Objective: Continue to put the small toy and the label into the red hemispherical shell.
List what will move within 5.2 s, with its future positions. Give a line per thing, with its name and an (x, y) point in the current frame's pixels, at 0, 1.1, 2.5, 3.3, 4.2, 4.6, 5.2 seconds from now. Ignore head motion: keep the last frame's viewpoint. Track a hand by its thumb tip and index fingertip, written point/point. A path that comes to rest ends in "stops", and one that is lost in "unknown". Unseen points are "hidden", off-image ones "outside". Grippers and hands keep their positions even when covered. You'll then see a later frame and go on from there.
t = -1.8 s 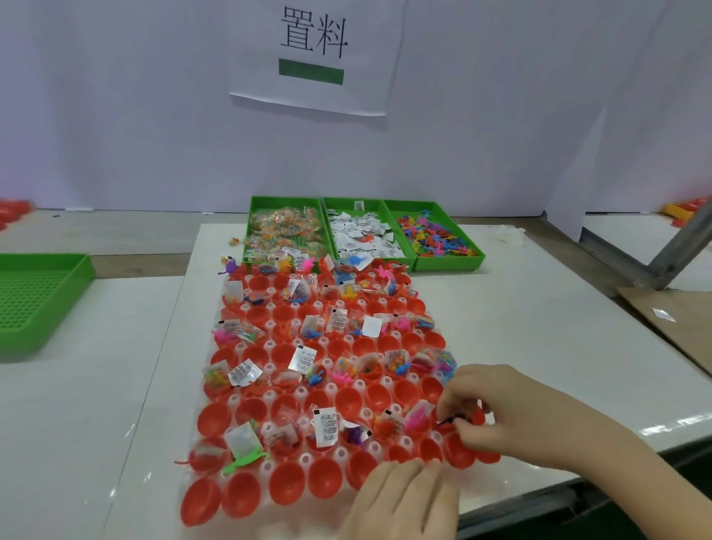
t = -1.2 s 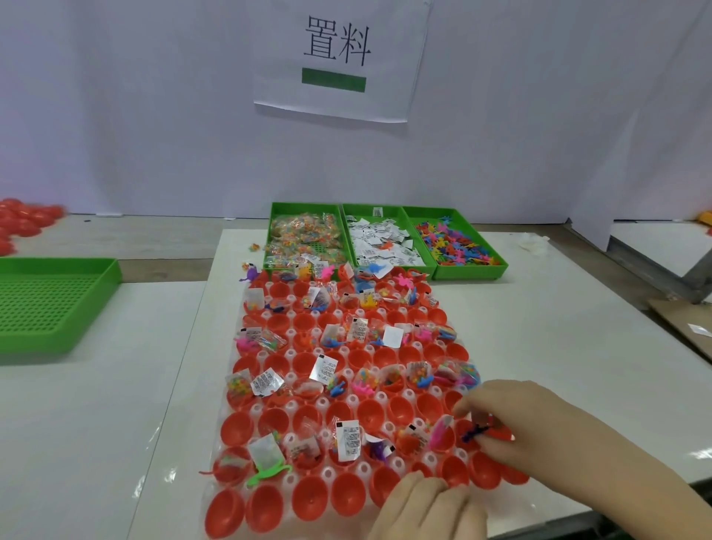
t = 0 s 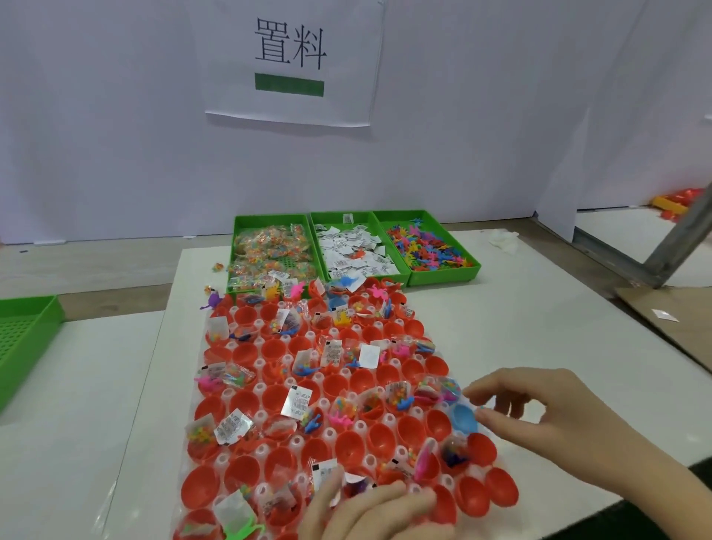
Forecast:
small red toy with label: hidden hidden (494, 261) (482, 219) (444, 237) (433, 238) (400, 231)

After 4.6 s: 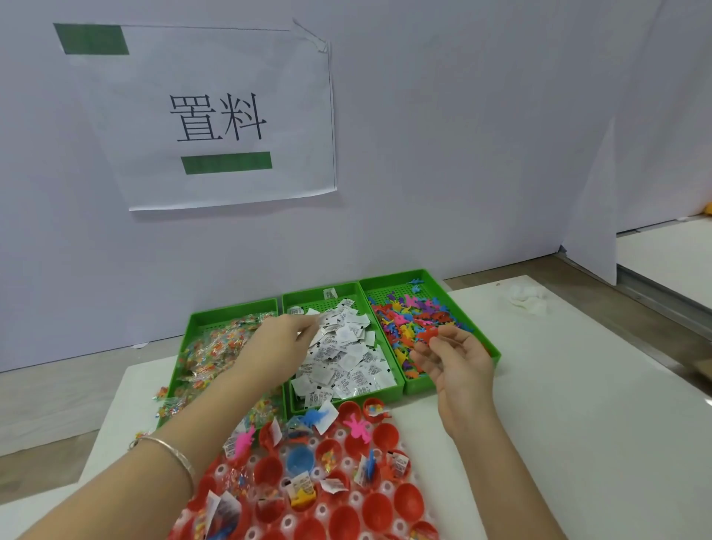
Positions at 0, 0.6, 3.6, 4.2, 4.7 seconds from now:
small red toy with label: (427, 335) (379, 340) outside hidden hidden
left hand: (326, 317)/(312, 344) (377, 349)/(377, 362) unknown
right hand: (429, 340)/(434, 330) (383, 342)/(383, 323) outside unknown

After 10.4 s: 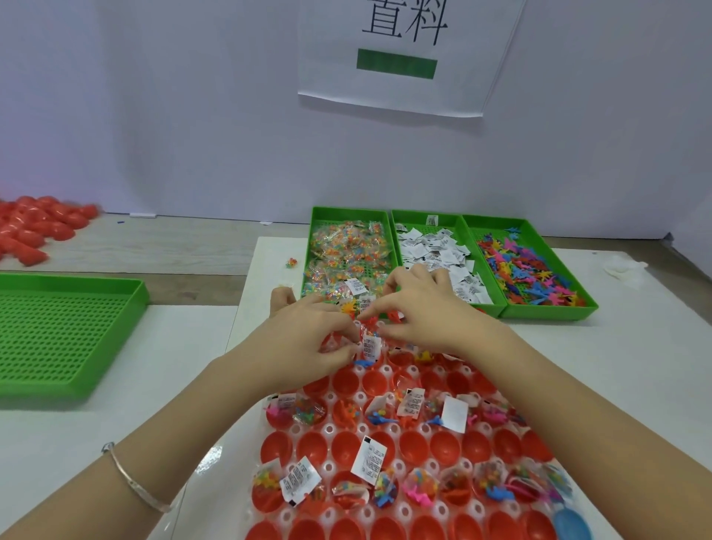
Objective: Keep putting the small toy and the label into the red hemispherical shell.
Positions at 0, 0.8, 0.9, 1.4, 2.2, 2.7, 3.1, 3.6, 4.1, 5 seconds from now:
blue toy with packet and label: (367, 351) (357, 353) (356, 353) (356, 355) (353, 355) (366, 357) (366, 357) (354, 354) stops
left hand: (362, 340)/(362, 337) (370, 355)/(375, 344) (370, 357)/(375, 346) (370, 358)/(375, 349) (368, 356)/(375, 351) (371, 338)/(377, 316) (375, 345)/(376, 315) (360, 364)/(365, 361) (366, 360)/(366, 353) (247, 367)/(251, 342)
right hand: (368, 321)/(351, 312) (369, 325)/(352, 314) (366, 329)/(352, 322) (369, 334)/(382, 323) (365, 320)/(386, 326) (373, 317)/(380, 320) (375, 305)/(379, 318) (367, 331)/(366, 331) (369, 331)/(353, 315) (561, 419)/(564, 401)

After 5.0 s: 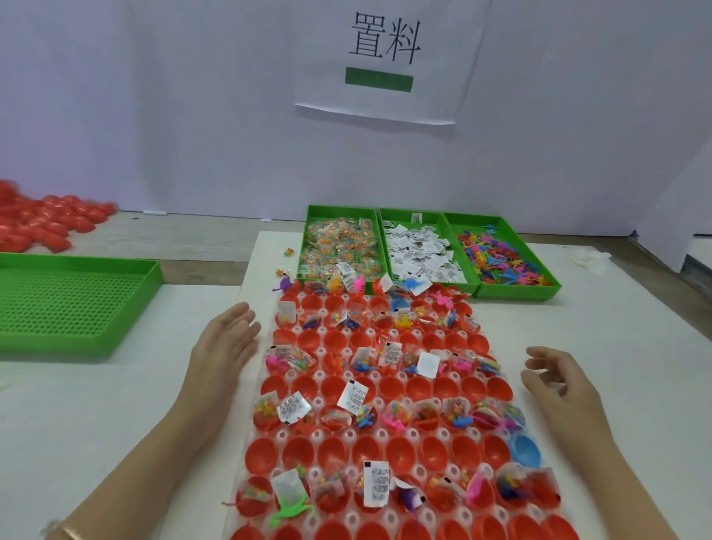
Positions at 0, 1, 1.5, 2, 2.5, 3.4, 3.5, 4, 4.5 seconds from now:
plain white paper label: (428, 364) (428, 364) (428, 364) (428, 364) (426, 363) (431, 361) (434, 355) (410, 350) (415, 356)
left hand: (249, 322)/(252, 305) (277, 329)/(272, 299) (271, 333)/(274, 305) (278, 341)/(288, 324) (276, 342)/(286, 321) (264, 334)/(278, 318) stops
right hand: (523, 375)/(524, 356) (544, 384)/(549, 372) (547, 382)/(550, 374) (540, 373)/(538, 363) (424, 366)/(416, 338) (422, 351)/(433, 350) (429, 345)/(437, 341) (409, 345)/(412, 341) (407, 354)/(407, 356)

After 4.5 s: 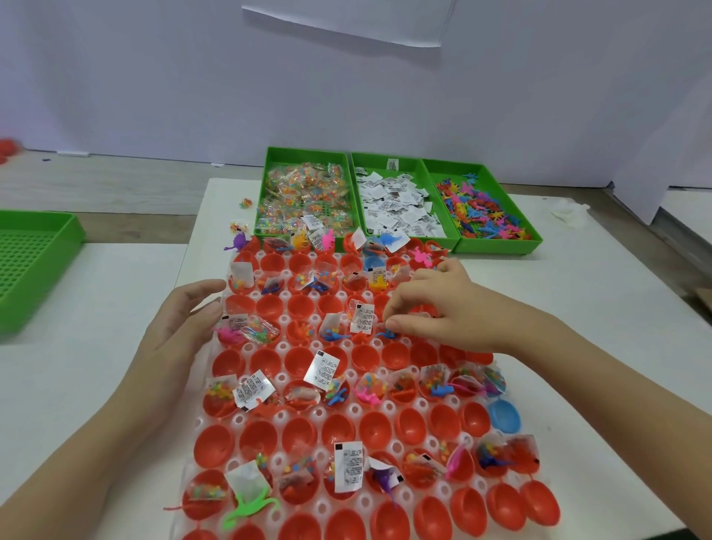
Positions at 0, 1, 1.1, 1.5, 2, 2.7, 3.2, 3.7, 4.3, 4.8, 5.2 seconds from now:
printed white paper label: (363, 318) (363, 318) (363, 318) (362, 319) (361, 322) (359, 326) (364, 324) (348, 323) (356, 327) stops
left hand: (215, 303)/(229, 284) (215, 306)/(229, 281) (214, 306)/(228, 281) (214, 305)/(227, 280) (216, 305)/(230, 281) (227, 306)/(229, 282) (229, 303)/(229, 282) (217, 304)/(229, 283) (238, 327)/(237, 291) (231, 310)/(231, 299) (228, 315)/(231, 294)
right hand: (383, 320)/(383, 321) (384, 321)/(390, 319) (382, 318)/(388, 322) (354, 298)/(348, 289) (355, 321)/(358, 311) (351, 321)/(366, 318) (365, 320)/(352, 309) (338, 316)/(348, 320) (347, 319)/(353, 319) (348, 321)/(351, 319) (354, 294)/(342, 296)

